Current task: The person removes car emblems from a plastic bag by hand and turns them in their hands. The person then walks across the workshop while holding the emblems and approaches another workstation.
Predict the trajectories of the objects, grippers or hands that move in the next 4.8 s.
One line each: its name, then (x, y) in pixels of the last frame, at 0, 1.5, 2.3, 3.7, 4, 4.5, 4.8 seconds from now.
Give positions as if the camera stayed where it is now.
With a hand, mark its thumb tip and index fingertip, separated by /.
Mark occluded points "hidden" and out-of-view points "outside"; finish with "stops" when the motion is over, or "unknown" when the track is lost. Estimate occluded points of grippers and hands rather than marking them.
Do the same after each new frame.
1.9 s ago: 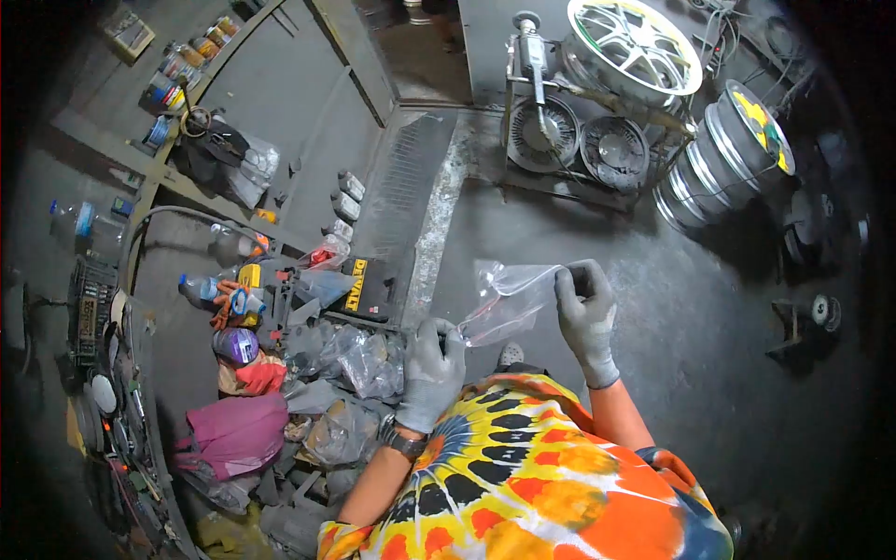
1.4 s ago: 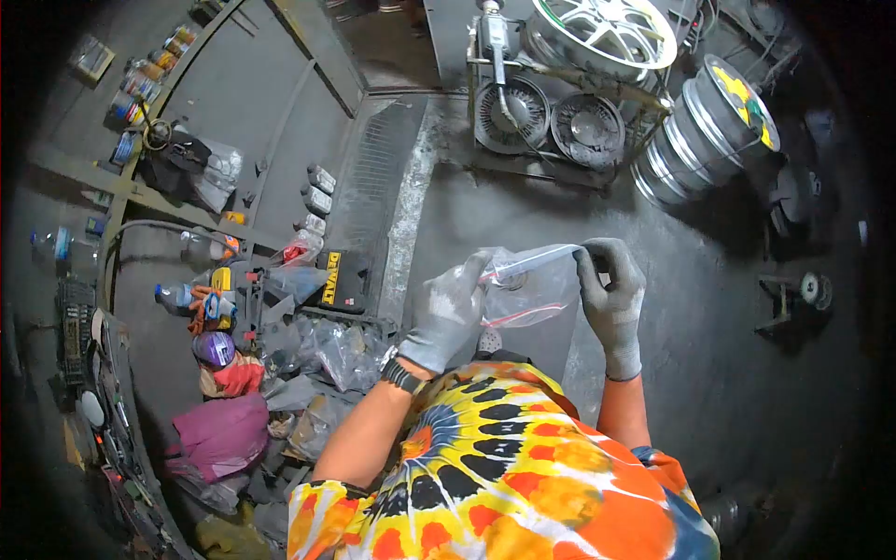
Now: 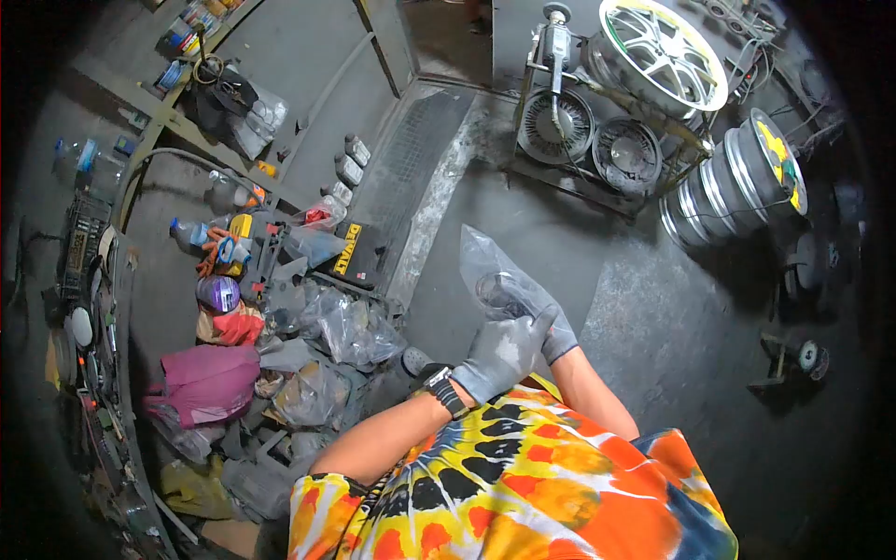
clear plastic zip bag: (491, 273) (416, 366) (399, 348) (396, 359) (397, 364) (393, 369) (386, 362)
bunch of chrome car emblems: (500, 294) (453, 306) (412, 295) (401, 303) (403, 306) (396, 314) (390, 315)
left hand: (537, 343)/(548, 310) (427, 309)/(413, 274) (406, 288)/(407, 276) (390, 292)/(391, 275) (390, 298)/(397, 284) (388, 304)/(389, 286) (380, 308)/(380, 281)
right hand: (517, 284)/(504, 273) (472, 287)/(450, 276) (438, 289)/(434, 274) (439, 306)/(449, 289) (452, 308)/(455, 293) (435, 323)/(445, 302) (436, 325)/(439, 307)

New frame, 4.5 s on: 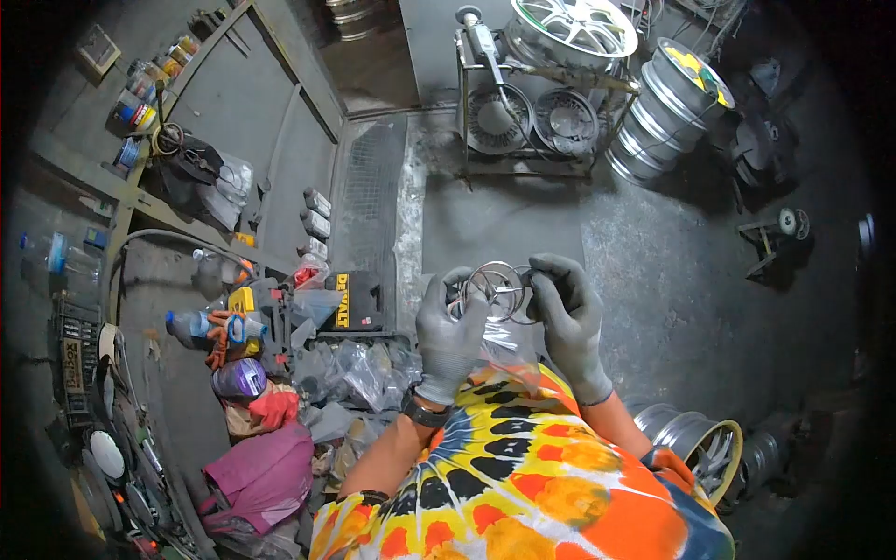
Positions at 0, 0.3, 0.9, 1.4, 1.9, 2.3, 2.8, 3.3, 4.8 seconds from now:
clear plastic zip bag: (505, 347) (502, 340) (502, 347) (498, 333) (508, 375) (503, 383) (499, 384) (507, 386) (511, 388)
bunch of chrome car emblems: (493, 291) (490, 293) (485, 296) (471, 288) (475, 304) (468, 303) (468, 300) (479, 310) (478, 331)
left hand: (477, 287)/(469, 273) (476, 292)/(467, 267) (468, 296)/(459, 275) (453, 286)/(449, 269) (447, 305)/(453, 276) (455, 314)/(452, 281) (455, 313)/(449, 278) (474, 317)/(460, 278) (475, 320)/(474, 301)
right hand: (539, 277)/(536, 259) (541, 278)/(531, 267) (552, 292)/(544, 270) (583, 277)/(575, 252) (517, 288)/(515, 274) (501, 312)/(511, 291) (501, 297)/(508, 287) (508, 292)/(512, 278) (518, 286)/(520, 274)

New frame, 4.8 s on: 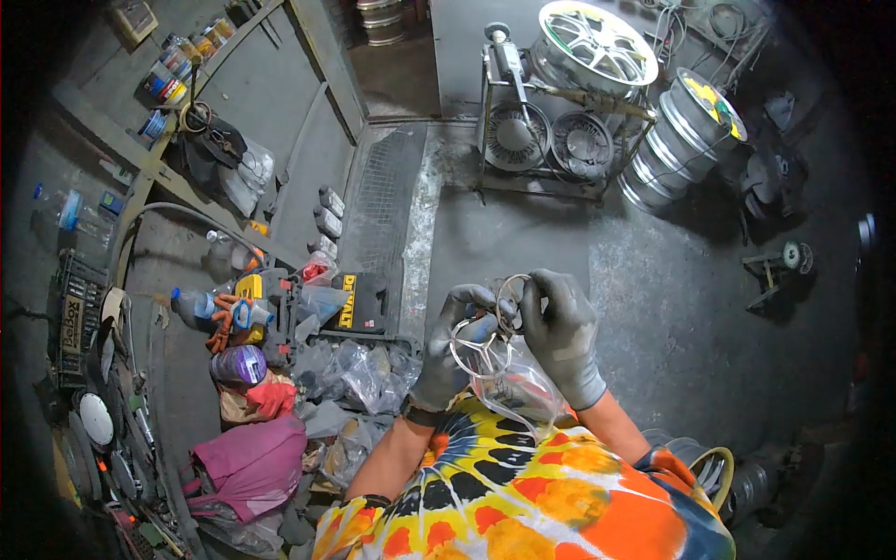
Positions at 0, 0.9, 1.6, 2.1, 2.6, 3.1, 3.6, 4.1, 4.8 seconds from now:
clear plastic zip bag: (521, 386) (518, 379) (516, 353) (495, 342) (487, 317) (442, 348) (421, 349) (476, 329) (362, 372)
bunch of chrome car emblems: (493, 329) (482, 313) (461, 301) (434, 295) (383, 345) (318, 419) (320, 377) (315, 391) (328, 463)
thin metal ring: hidden hidden (521, 326) (521, 335) (281, 251) (147, 338) stops
left hand: (492, 318)/(491, 300) (470, 308)/(468, 294) (458, 289)/(455, 276) (429, 290)/(428, 281) (380, 337)/(370, 334) (302, 422)/(296, 418) (307, 382)/(306, 369) (299, 401)/(295, 393) (317, 484)/(316, 472)
right hand: (534, 289)/(537, 278) (534, 292)/(531, 279) (536, 311)/(526, 291) (529, 349)/(525, 332) (266, 262)/(255, 245) (149, 355)/(124, 355) (392, 374)/(354, 350) (466, 309)/(454, 311) (352, 386)/(352, 388)

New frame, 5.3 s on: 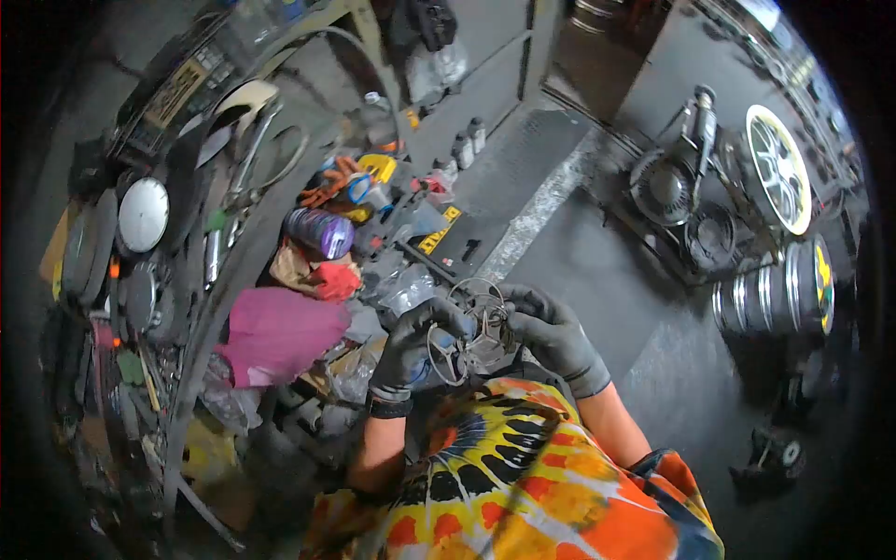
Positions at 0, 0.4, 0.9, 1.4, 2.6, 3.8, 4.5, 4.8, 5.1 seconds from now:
bunch of chrome car emblems: (472, 330) (557, 323) (672, 311) (697, 320) (690, 345) (609, 344) (498, 369) (375, 367) (355, 362)
thin metal ring: hidden hidden hidden hidden hidden hidden (526, 314) (389, 149) (272, 134)
left hand: (435, 325)/(457, 321) (548, 321)/(555, 305) (678, 314)/(666, 267) (693, 309)/(693, 295) (688, 336)/(685, 306) (588, 337)/(599, 306) (469, 358)/(496, 333) (339, 361)/(341, 333) (325, 368)/(323, 338)
right hand: (513, 317)/(496, 289) (589, 315)/(577, 296) (693, 299)/(681, 289) (708, 343)/(721, 322) (685, 367)/(702, 356) (652, 320)/(626, 319) (526, 305)/(513, 309) (391, 141)/(385, 135) (269, 113)/(276, 95)

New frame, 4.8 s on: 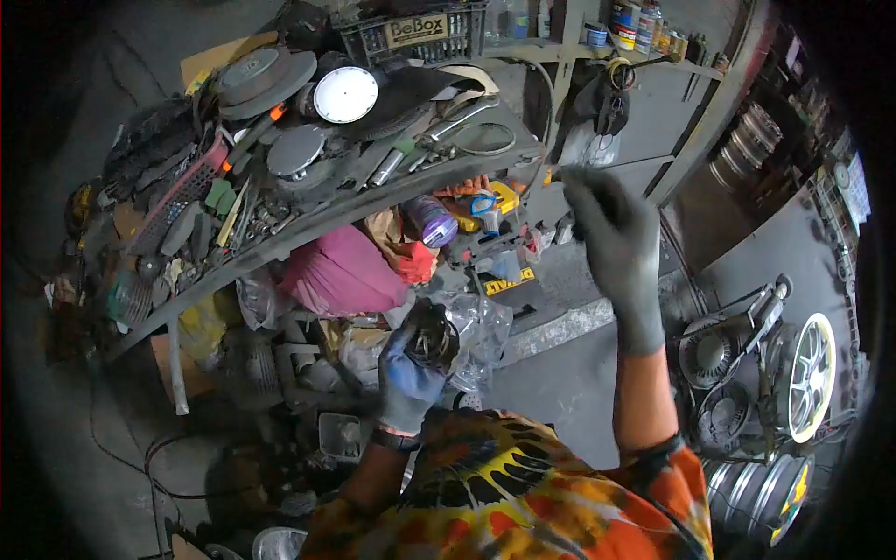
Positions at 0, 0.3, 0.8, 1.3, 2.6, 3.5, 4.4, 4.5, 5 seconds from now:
bunch of chrome car emblems: (433, 340) (422, 326) (520, 322) (668, 414) (746, 416) (764, 375) (754, 382) (753, 386) (753, 396)
thin metal ring: (566, 189) (483, 119) (481, 133) hidden hidden hidden hidden hidden hidden
left hand: (406, 318)/(425, 297) (395, 314)/(409, 292) (517, 321)/(523, 287) (669, 428)/(688, 397) (749, 396)/(744, 393) (765, 354)/(764, 353) (758, 363)/(758, 360) (756, 366)/(757, 363) (757, 387)/(758, 375)
right hand: (577, 185)/(570, 178) (495, 105)/(503, 96) (560, 334)/(557, 320) (672, 419)/(675, 412) (752, 441)/(752, 438) (770, 388)/(768, 388) (755, 427)/(752, 425) (756, 425)/(752, 423) (757, 413)/(750, 414)

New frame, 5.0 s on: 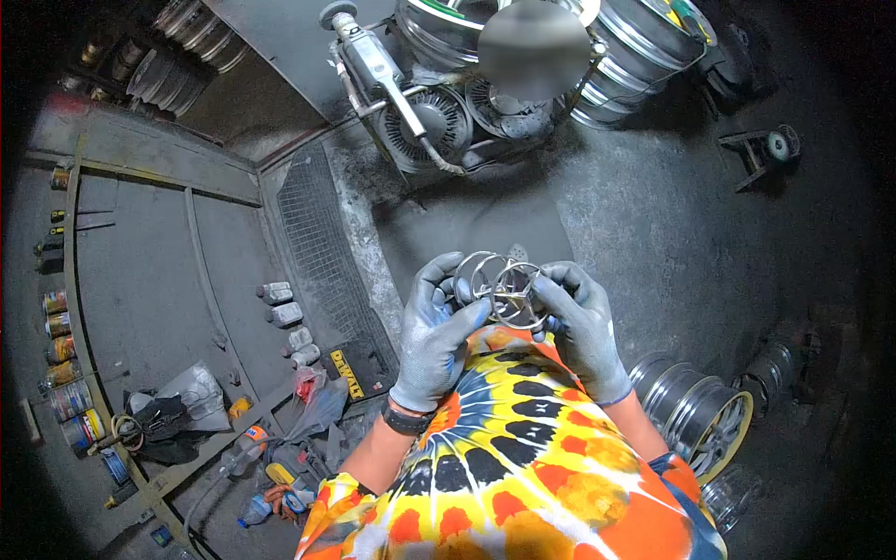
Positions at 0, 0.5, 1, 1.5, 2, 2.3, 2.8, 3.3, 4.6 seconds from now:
bunch of chrome car emblems: (501, 290) (516, 305) (567, 309) (549, 202) (662, 159) (685, 111) (702, 12) outside (650, 160)
left hand: (484, 302)/(461, 255) (498, 316)/(494, 268) (552, 312)/(561, 282) (541, 200)/(532, 194) (653, 157)/(640, 151) (675, 102)/(664, 96) outside/(693, 4) outside (651, 170)/(636, 169)
right hand: (542, 278)/(536, 275) (549, 300)/(545, 295) (591, 298)/(588, 300) (652, 246)/(641, 250) (693, 158)/(682, 161) (705, 106)/(693, 107) (722, 11)/(713, 9) outside (625, 101)/(615, 109)

